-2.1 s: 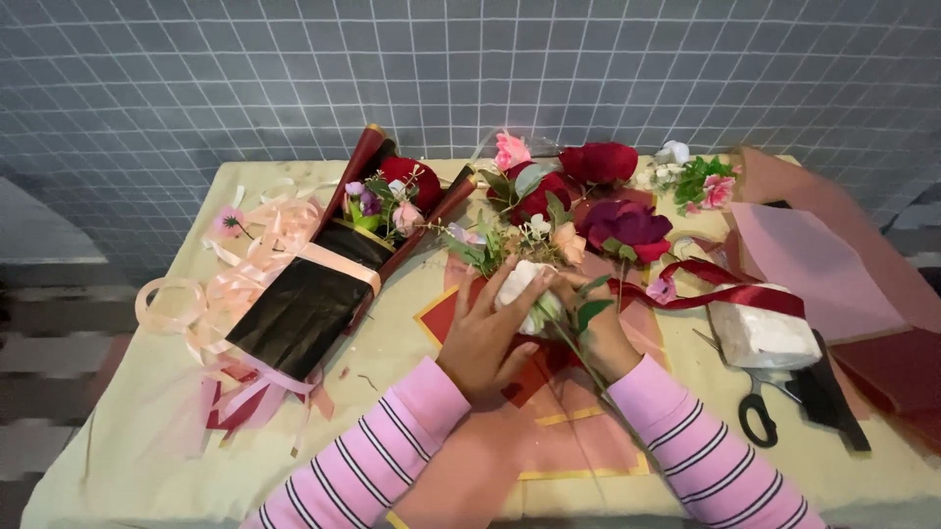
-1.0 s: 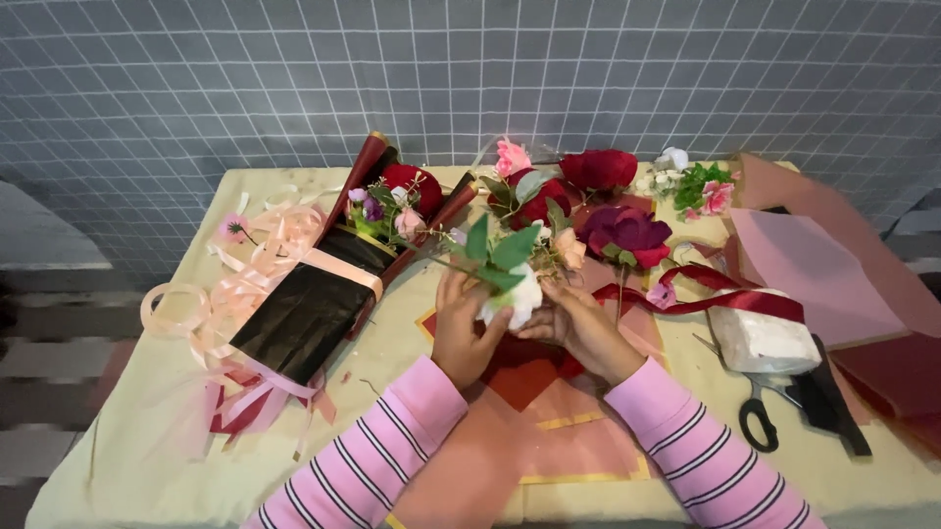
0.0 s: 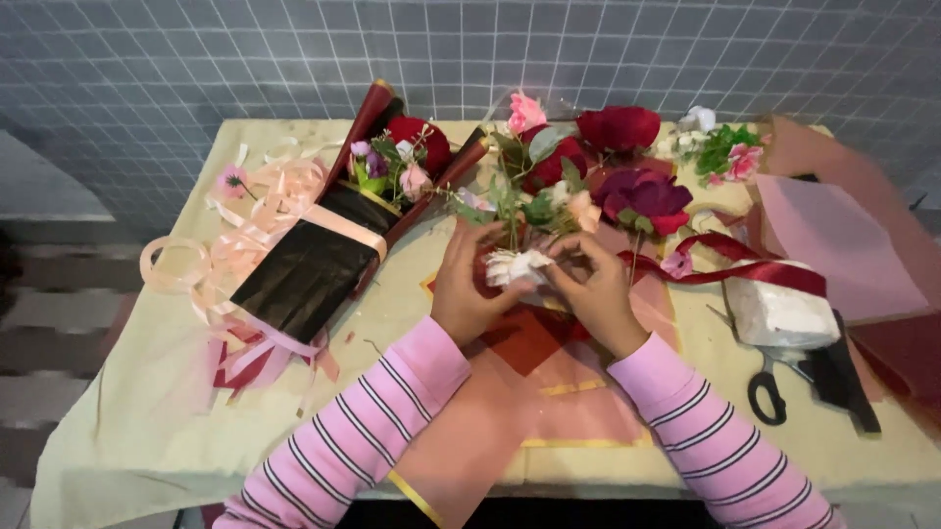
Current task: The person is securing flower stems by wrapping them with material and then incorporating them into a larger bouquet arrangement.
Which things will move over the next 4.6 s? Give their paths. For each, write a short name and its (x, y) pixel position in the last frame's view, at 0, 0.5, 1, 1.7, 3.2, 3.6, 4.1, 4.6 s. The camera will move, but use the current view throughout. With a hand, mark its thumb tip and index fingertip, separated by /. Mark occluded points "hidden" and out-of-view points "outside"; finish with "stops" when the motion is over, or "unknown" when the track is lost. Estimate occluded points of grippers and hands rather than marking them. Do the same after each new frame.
white artificial flower with leafy stem: (518, 269) (528, 282) (512, 269) (508, 267) (504, 262) (511, 272) (516, 281) (516, 299)
left hand: (534, 286)/(501, 225) (517, 264)/(517, 261) (489, 249)/(476, 237) (481, 253)/(497, 259) (478, 246)/(474, 247) (490, 251)/(487, 253) (502, 263)/(502, 247) (503, 264)/(513, 255)
right hand: (541, 262)/(549, 254) (543, 252)/(537, 250) (526, 275)/(523, 250) (536, 274)/(522, 263) (530, 276)/(525, 262) (529, 281)/(519, 275) (550, 260)/(538, 235) (519, 278)/(522, 256)

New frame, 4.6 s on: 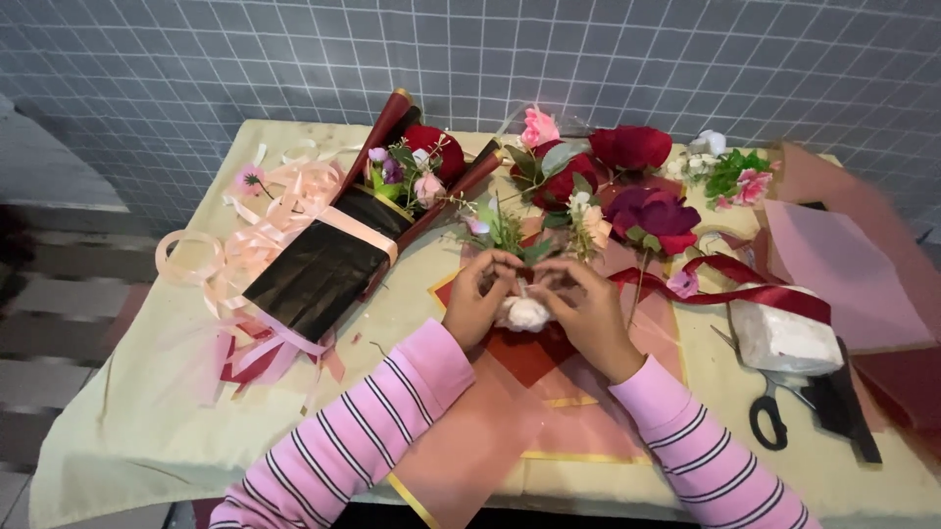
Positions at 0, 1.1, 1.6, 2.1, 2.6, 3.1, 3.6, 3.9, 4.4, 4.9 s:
white artificial flower with leafy stem: (523, 309) (519, 287) (536, 291) (533, 294) (539, 293) (534, 301) (545, 291) (542, 289) (538, 295) (530, 294)
left hand: (512, 274)/(522, 265) (525, 294)/(504, 254) (527, 312)/(529, 311) (527, 294)/(521, 283) (525, 290)/(516, 285) (529, 294)/(542, 262) (529, 294)/(548, 271) (526, 279)/(529, 254) (529, 281)/(521, 271) (517, 281)/(520, 266)
right hand: (527, 288)/(532, 267) (546, 286)/(535, 266) (554, 282)/(555, 278) (543, 282)/(544, 277) (552, 273)/(547, 264) (536, 282)/(533, 269) (554, 267)/(549, 270) (553, 266)/(549, 269) (553, 269)/(542, 264) (541, 281)/(540, 255)

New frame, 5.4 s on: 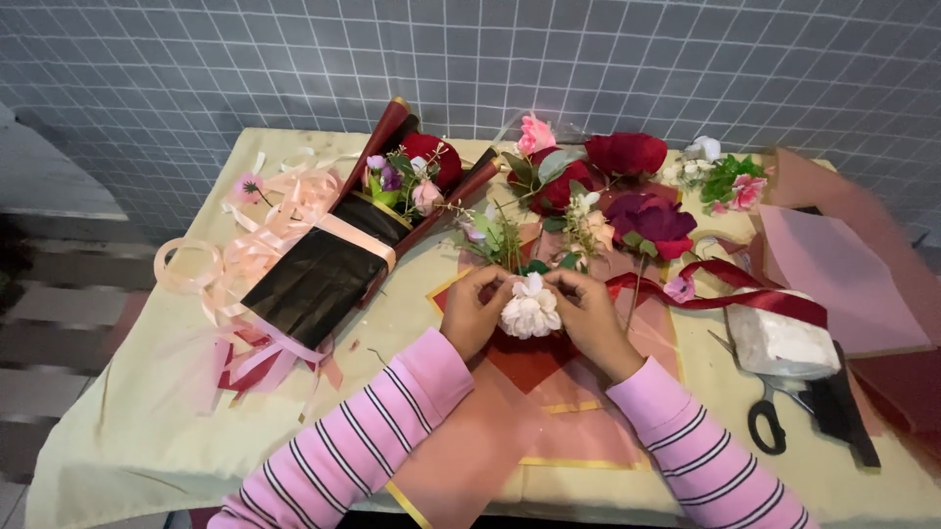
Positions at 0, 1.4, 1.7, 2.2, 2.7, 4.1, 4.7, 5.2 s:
left hand: (518, 283)/(524, 284) (517, 274)/(514, 287) (518, 278)/(518, 290) (537, 306)/(533, 286) (532, 299)/(529, 295) (524, 283)/(517, 287) (521, 277)/(524, 288) (514, 277)/(521, 278)

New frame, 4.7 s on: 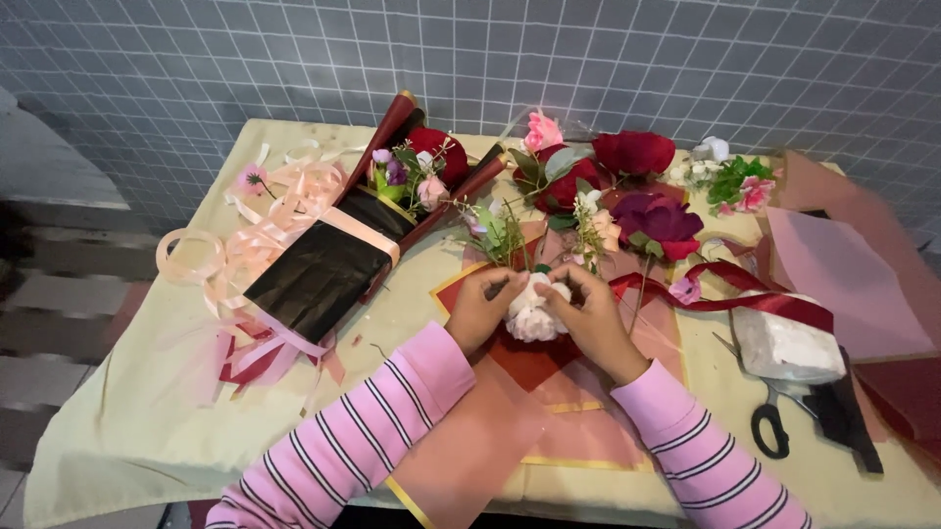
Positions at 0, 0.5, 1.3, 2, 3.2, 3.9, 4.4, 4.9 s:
white artificial flower with leafy stem: (535, 310) (533, 299) (521, 295) (532, 291) (522, 299) (535, 313) (533, 300) (538, 295)
left hand: (527, 274)/(529, 285) (520, 274)/(527, 275) (511, 266)/(516, 258) (518, 279)/(523, 269) (532, 285)/(515, 251) (542, 300)/(536, 277) (526, 272)/(527, 271) (521, 272)/(526, 255)
right hand: (538, 287)/(541, 284) (551, 279)/(541, 273) (537, 293)/(532, 287) (549, 283)/(540, 278) (537, 295)/(538, 292) (546, 280)/(536, 272) (541, 284)/(545, 288) (553, 271)/(554, 288)

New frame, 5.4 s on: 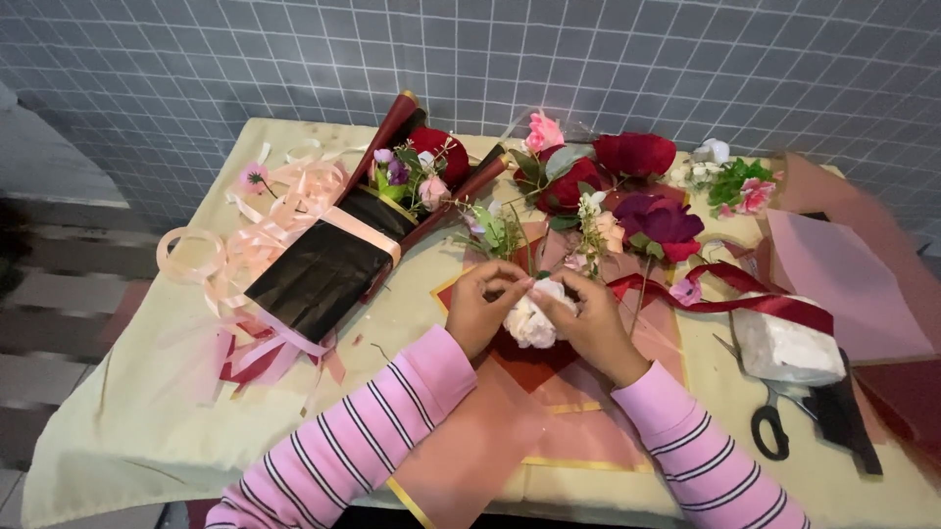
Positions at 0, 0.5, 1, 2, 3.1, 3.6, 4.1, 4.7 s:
white artificial flower with leafy stem: (535, 314) (542, 313) (532, 310) (535, 307) (539, 286) (540, 287) (536, 288) (540, 277)
left hand: (530, 279)/(526, 272) (548, 302)/(540, 270) (522, 270)/(521, 274) (522, 272)/(525, 273) (512, 264)/(521, 255) (528, 276)/(522, 291) (523, 275)/(517, 292) (537, 287)/(524, 270)
right hand: (535, 288)/(541, 289) (551, 276)/(555, 304) (534, 298)/(536, 290) (539, 289)/(541, 295) (563, 270)/(561, 283) (559, 272)/(556, 285) (546, 281)/(547, 273) (567, 276)/(555, 277)

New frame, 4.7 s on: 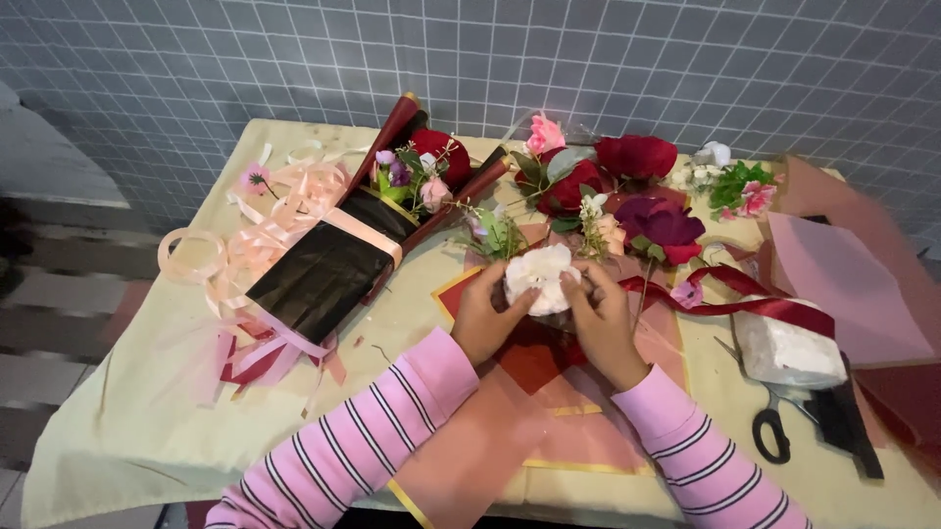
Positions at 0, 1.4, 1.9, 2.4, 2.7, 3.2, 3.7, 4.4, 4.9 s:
white artificial flower with leafy stem: (541, 279) (537, 294) (541, 289) (544, 294) (536, 289) (537, 288) (540, 289) (544, 311) (540, 317)
left hand: (538, 290)/(526, 272) (525, 297)/(535, 278) (528, 297)/(528, 262) (532, 301)/(531, 262) (526, 298)/(527, 259) (524, 295)/(525, 262) (527, 299)/(529, 260) (527, 288)/(534, 276) (535, 293)/(529, 300)
right hand: (569, 278)/(557, 279) (570, 268)/(552, 263) (559, 276)/(551, 276) (575, 261)/(560, 269) (567, 280)/(554, 270) (559, 282)/(553, 279) (567, 275)/(562, 275) (558, 273)/(548, 285) (539, 291)/(535, 286)

